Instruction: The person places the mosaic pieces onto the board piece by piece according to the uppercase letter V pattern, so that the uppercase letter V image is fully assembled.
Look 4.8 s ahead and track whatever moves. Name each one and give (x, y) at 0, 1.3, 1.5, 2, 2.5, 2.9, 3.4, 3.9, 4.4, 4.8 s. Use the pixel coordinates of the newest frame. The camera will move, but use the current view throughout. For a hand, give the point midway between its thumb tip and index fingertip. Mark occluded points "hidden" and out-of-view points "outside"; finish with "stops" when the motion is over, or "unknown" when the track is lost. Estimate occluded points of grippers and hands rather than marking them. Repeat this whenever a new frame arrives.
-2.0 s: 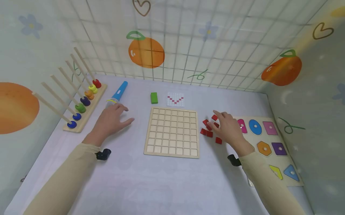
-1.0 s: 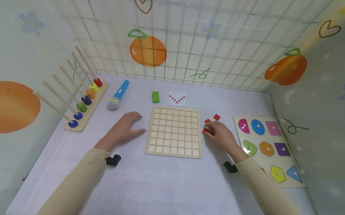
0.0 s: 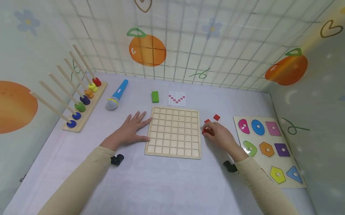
red square mosaic tile: (205, 131) (202, 128) (199, 128) (191, 130) (182, 135) (177, 139) (175, 143) stops
right hand: (203, 132) (199, 127) (197, 128) (190, 130) (181, 135) (176, 140) (173, 143) stops

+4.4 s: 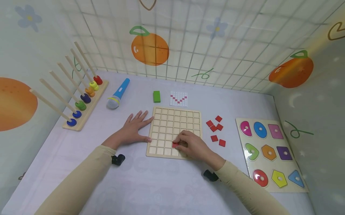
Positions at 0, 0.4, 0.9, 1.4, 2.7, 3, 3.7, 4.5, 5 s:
red square mosaic tile: (215, 139) (215, 139) (215, 139) (215, 139) (214, 138) (213, 137) (210, 136) (209, 135) (208, 134)
right hand: (174, 146) (174, 146) (176, 143) (187, 140) (211, 137) (211, 138) (207, 137) (206, 136) (206, 133)

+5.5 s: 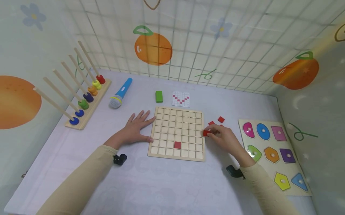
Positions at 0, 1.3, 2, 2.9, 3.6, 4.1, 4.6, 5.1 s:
red square mosaic tile: (206, 133) (182, 135) (173, 137) stops
right hand: (205, 132) (181, 135) (172, 137) (170, 138) (169, 138) (170, 137) (176, 138) (187, 137)

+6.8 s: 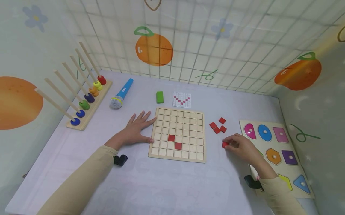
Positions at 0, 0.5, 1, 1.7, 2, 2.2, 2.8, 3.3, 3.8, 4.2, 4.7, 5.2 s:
red square mosaic tile: (225, 145) (224, 144) (223, 143) (217, 139) (213, 136) (211, 135) (203, 134) (194, 132) (183, 131) (174, 131) (168, 130) (164, 130)
right hand: (223, 144) (221, 144) (221, 144) (215, 139) (212, 137) (210, 135) (202, 134) (192, 133) (182, 132) (173, 131) (167, 130) (163, 130)

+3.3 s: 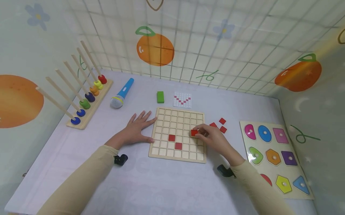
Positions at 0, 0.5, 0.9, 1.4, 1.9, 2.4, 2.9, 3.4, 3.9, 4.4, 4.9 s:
red square mosaic tile: (195, 133) (184, 131) (174, 131) (169, 130) (165, 130) stops
right hand: (193, 133) (182, 132) (173, 131) (167, 130) (164, 130) (164, 131) (164, 131) (165, 130) (169, 130) (182, 132) (196, 132)

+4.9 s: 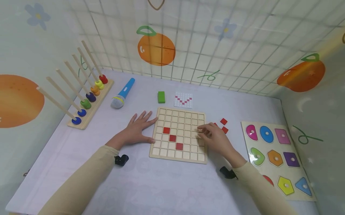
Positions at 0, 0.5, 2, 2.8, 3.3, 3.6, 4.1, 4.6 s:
red square mosaic tile: hidden hidden (217, 132) (213, 129) (207, 128) (202, 127) (192, 127) (181, 126)
right hand: (197, 132) (213, 130) (216, 132) (212, 129) (206, 128) (201, 127) (190, 127) (180, 126)

